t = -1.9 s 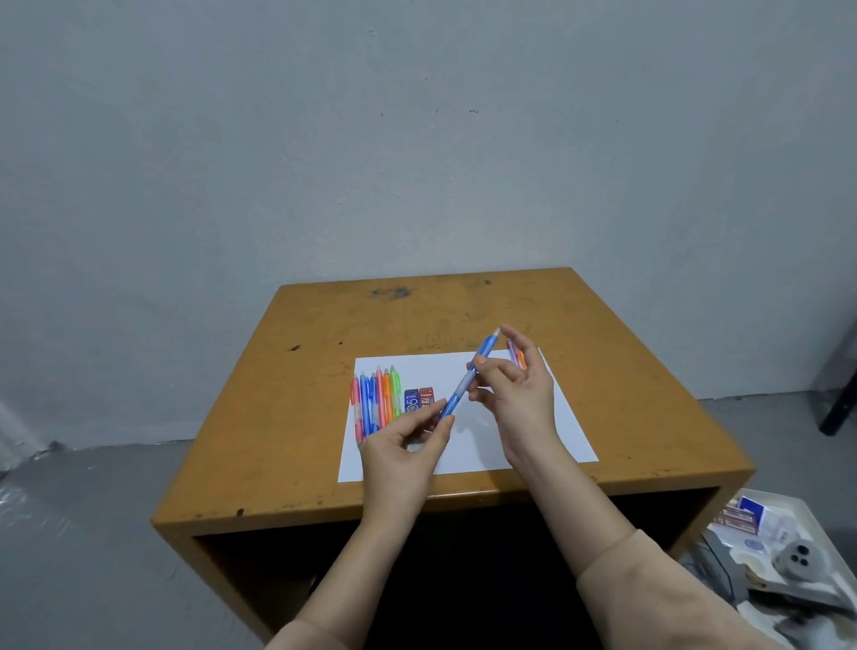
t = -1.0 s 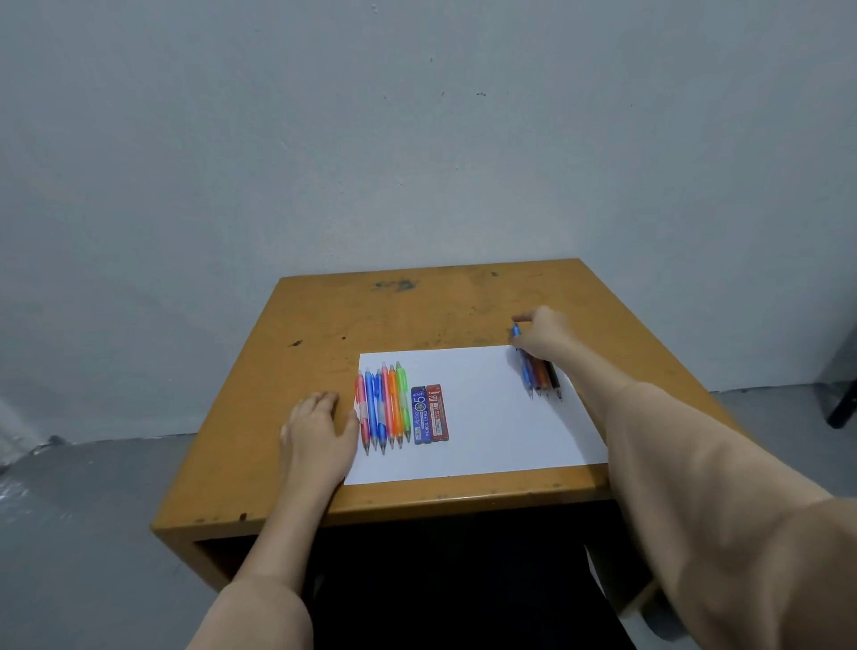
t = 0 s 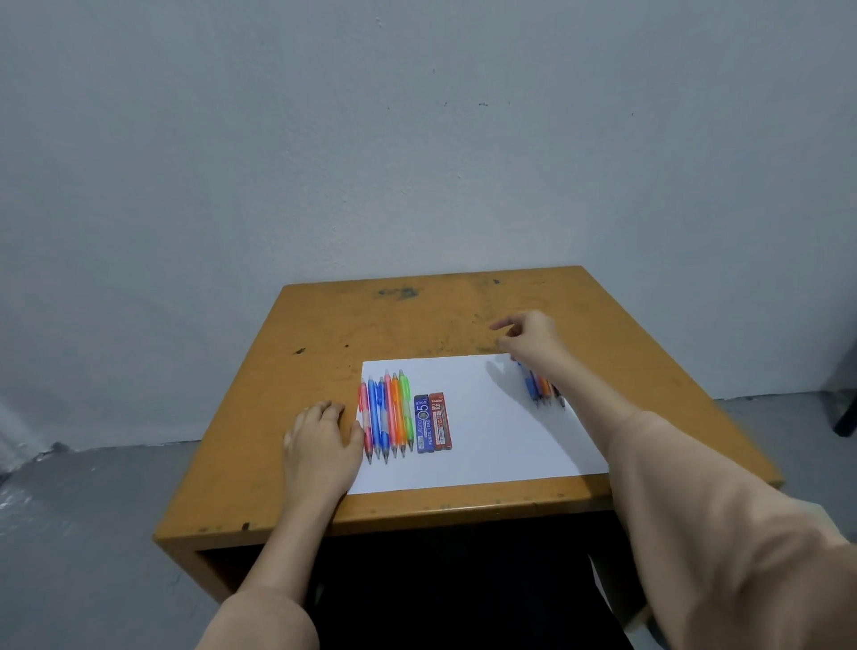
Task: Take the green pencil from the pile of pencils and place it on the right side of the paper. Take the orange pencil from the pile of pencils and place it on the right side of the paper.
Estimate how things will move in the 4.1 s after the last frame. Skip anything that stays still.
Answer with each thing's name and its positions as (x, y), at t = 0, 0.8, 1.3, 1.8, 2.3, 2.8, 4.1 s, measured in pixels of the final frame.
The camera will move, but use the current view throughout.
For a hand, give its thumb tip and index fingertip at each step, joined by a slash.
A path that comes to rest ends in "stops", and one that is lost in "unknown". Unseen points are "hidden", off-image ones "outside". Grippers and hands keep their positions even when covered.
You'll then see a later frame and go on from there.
green mechanical pencil: (406, 407) (406, 407) (408, 412) (410, 401) (423, 397) (436, 419) (426, 408)
small clear pencil cap: hidden hidden hidden (405, 351) (438, 335) (463, 368) (477, 372)
left hand: (358, 415)/(336, 397) (358, 412)/(336, 393) (356, 412)/(336, 393) (358, 412)/(337, 393) (378, 409)/(373, 391) (432, 435)/(424, 402) (404, 428)/(401, 404)
right hand: (502, 338)/(491, 329) (393, 393)/(401, 357) (395, 398)/(401, 372) (402, 368)/(402, 351) (428, 355)/(433, 332) (451, 383)/(458, 364) (481, 364)/(472, 362)

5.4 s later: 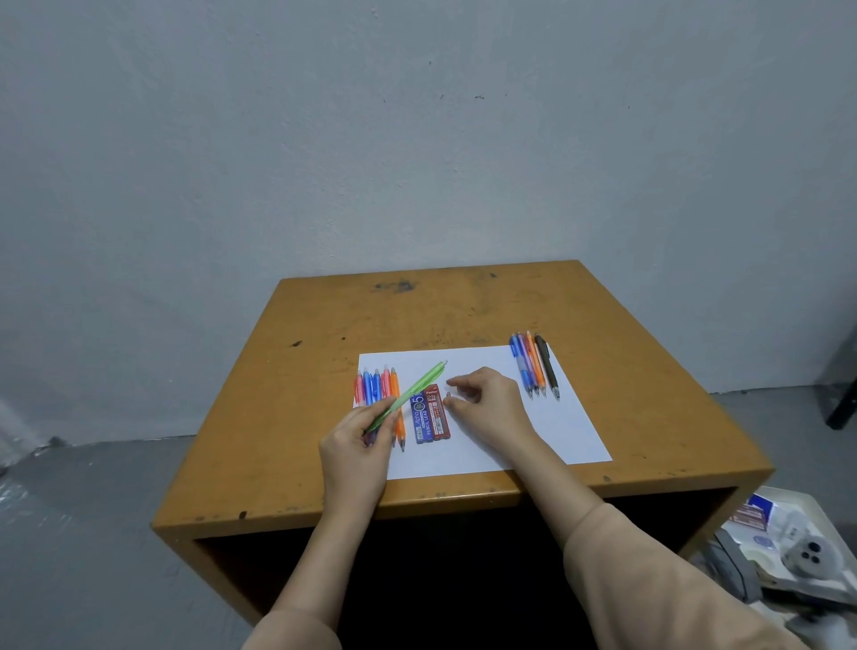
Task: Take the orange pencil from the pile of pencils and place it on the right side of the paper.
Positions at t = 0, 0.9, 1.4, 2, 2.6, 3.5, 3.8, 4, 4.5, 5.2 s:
green mechanical pencil: (407, 397) (422, 400) (407, 399) (404, 399) (403, 398) (396, 391) (420, 376) (450, 365) (470, 401) (470, 413)
small white pencil eraser: (445, 362) (460, 376) (460, 386) (455, 400) stops
left hand: (394, 413)/(388, 389) (397, 419)/(397, 397) (389, 414)/(386, 396) (388, 415)/(384, 396) (390, 414)/(385, 394) (391, 414)/(383, 394) (395, 403)/(389, 386) (369, 395)/(364, 380) (333, 403)/(310, 388) (342, 408)/(313, 388)
right hand: (446, 392)/(448, 376) (464, 374)/(459, 372) (469, 376)/(464, 375) (462, 387)/(459, 393) (470, 372)/(459, 364) (423, 365)/(426, 347) (442, 347)/(449, 329) (466, 335)/(470, 318) (471, 366)/(467, 359) (465, 375)/(463, 371)

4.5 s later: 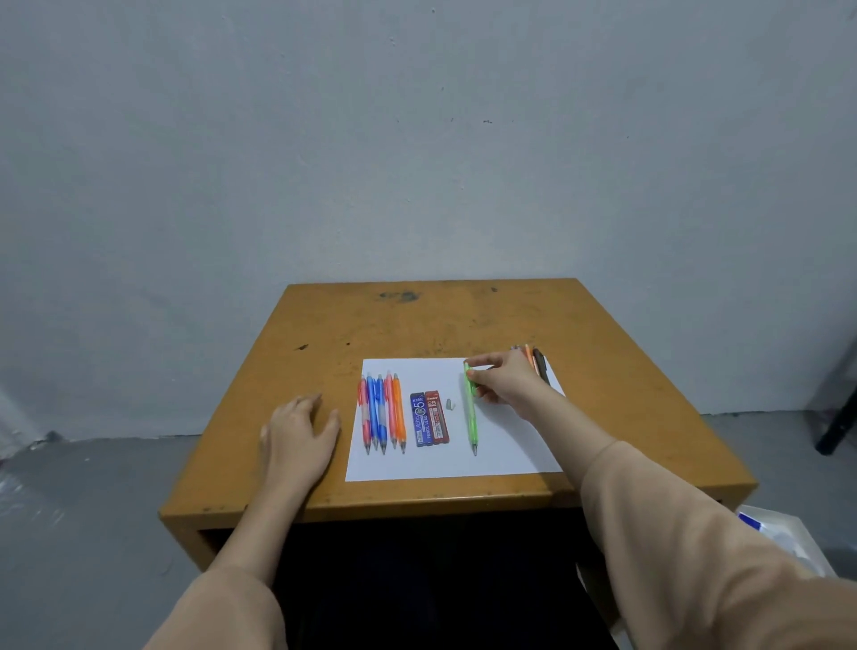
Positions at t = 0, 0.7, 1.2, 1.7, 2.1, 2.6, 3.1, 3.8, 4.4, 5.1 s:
green mechanical pencil: (470, 407) (468, 418) (469, 418) (476, 432) stops
left hand: (337, 405)/(315, 390) (346, 410)/(318, 390) (345, 412)/(319, 391) (344, 411)/(320, 392) (343, 410)/(319, 391) (344, 410)/(320, 390) (344, 411)/(322, 393) (383, 400)/(377, 387) (440, 437)/(417, 411) (417, 423)/(407, 396)
right hand: (471, 375)/(467, 368) (465, 383)/(463, 379) (469, 384)/(465, 379) (428, 407)/(424, 380) (426, 431)/(421, 380) (428, 424)/(418, 367) (431, 403)/(418, 377) (441, 395)/(443, 375) (440, 393)/(447, 376) (458, 400)/(454, 368)

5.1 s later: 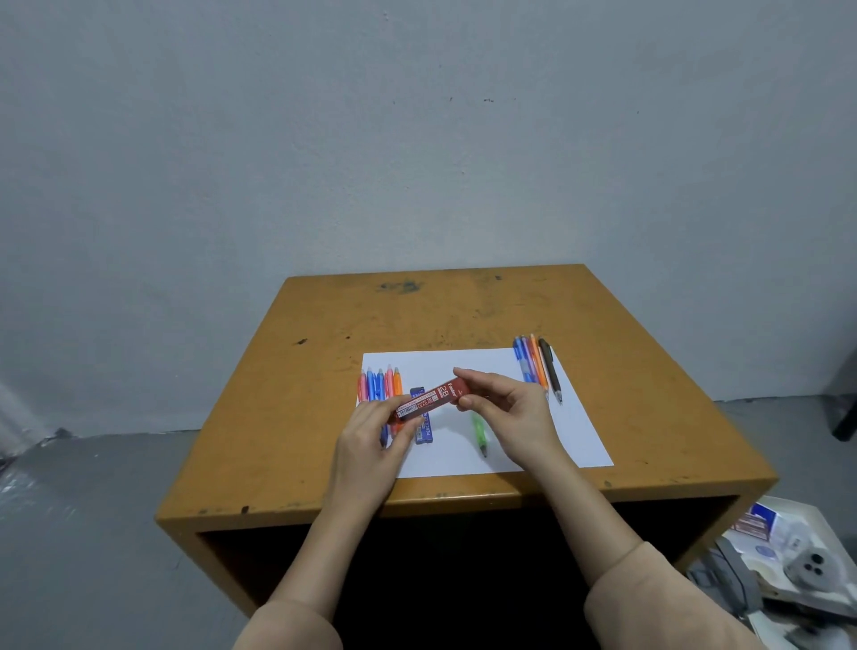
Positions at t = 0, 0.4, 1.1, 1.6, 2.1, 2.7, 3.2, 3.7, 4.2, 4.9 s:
red pencil lead case: (431, 399) (428, 408) (432, 409) (428, 407) (429, 405) (441, 390) (469, 376) (450, 389) stops
left hand: (418, 420)/(408, 392) (419, 423)/(405, 393) (419, 426)/(408, 395) (415, 424)/(405, 396) (417, 424)/(406, 395) (430, 428)/(420, 405) (403, 385)/(434, 389) (382, 393)/(427, 399) (382, 395)/(424, 404) (387, 394)/(434, 410)
right hand: (460, 396)/(455, 362) (461, 407)/(452, 381) (470, 405)/(459, 386) (470, 399)/(453, 380) (458, 403)/(448, 378) (439, 393)/(442, 368) (477, 384)/(472, 328) (468, 413)/(438, 382) (466, 403)/(447, 351) (472, 406)/(443, 367)

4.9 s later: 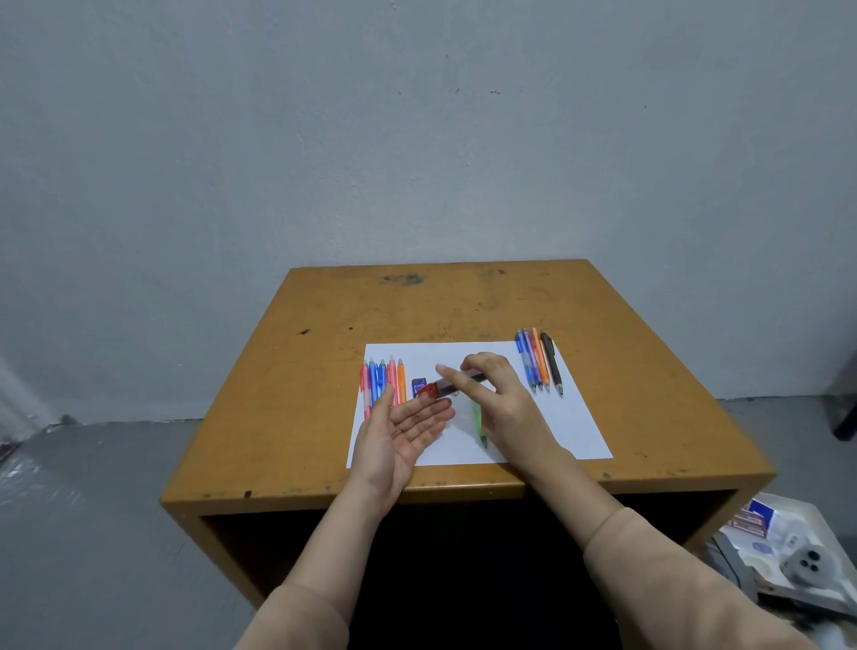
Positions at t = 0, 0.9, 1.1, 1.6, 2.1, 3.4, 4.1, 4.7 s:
orange mechanical pencil: (402, 383) (402, 383) (407, 385) (411, 386) (419, 389) stops
left hand: (389, 383)/(435, 400) (392, 385)/(437, 401) (392, 386)/(439, 402) (395, 386)/(438, 401) (395, 387)/(436, 401) (397, 388)/(438, 402) (433, 398)/(443, 400) (432, 395)/(435, 397)
right hand: (473, 397)/(445, 358) (476, 398)/(445, 364) (475, 397)/(456, 344) (477, 395)/(452, 350) (478, 395)/(455, 350) (468, 401)/(454, 363) stops

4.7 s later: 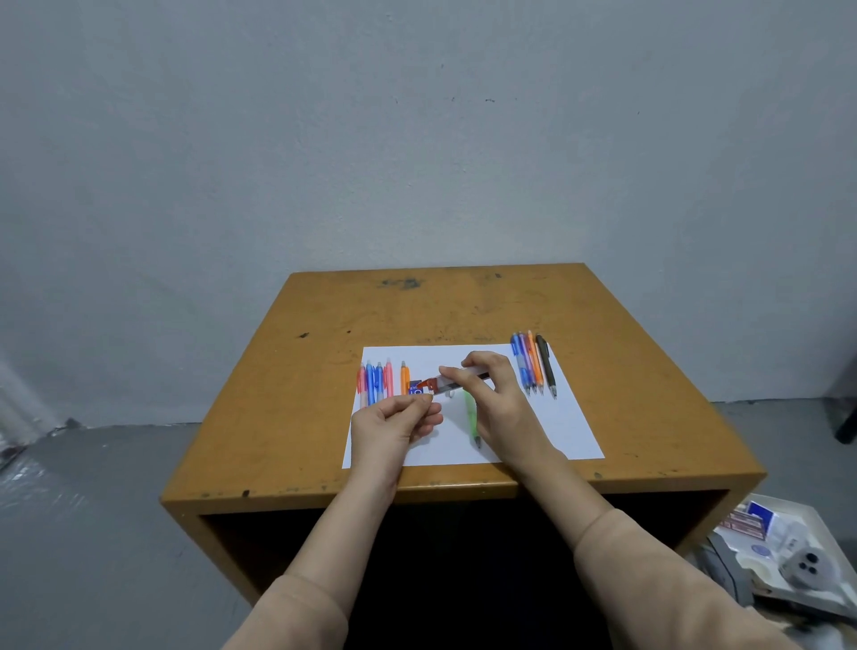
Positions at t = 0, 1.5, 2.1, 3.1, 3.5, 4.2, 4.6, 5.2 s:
red pencil lead case: (453, 381) (456, 378) (460, 376) (480, 360) (481, 359) (485, 357) (475, 359) (448, 356)
thin pencil lead: hidden hidden (426, 393) (396, 399) stops
left hand: (426, 395)/(430, 398) (430, 396)/(428, 386) (413, 401)/(414, 392) (380, 410)/(377, 401) stops
right hand: (474, 402)/(449, 364) (482, 391)/(454, 360) (480, 388)/(457, 357) (478, 376)/(480, 333) (470, 379)/(478, 331) (476, 378)/(469, 355) (468, 374)/(461, 349) (444, 356)/(443, 313)

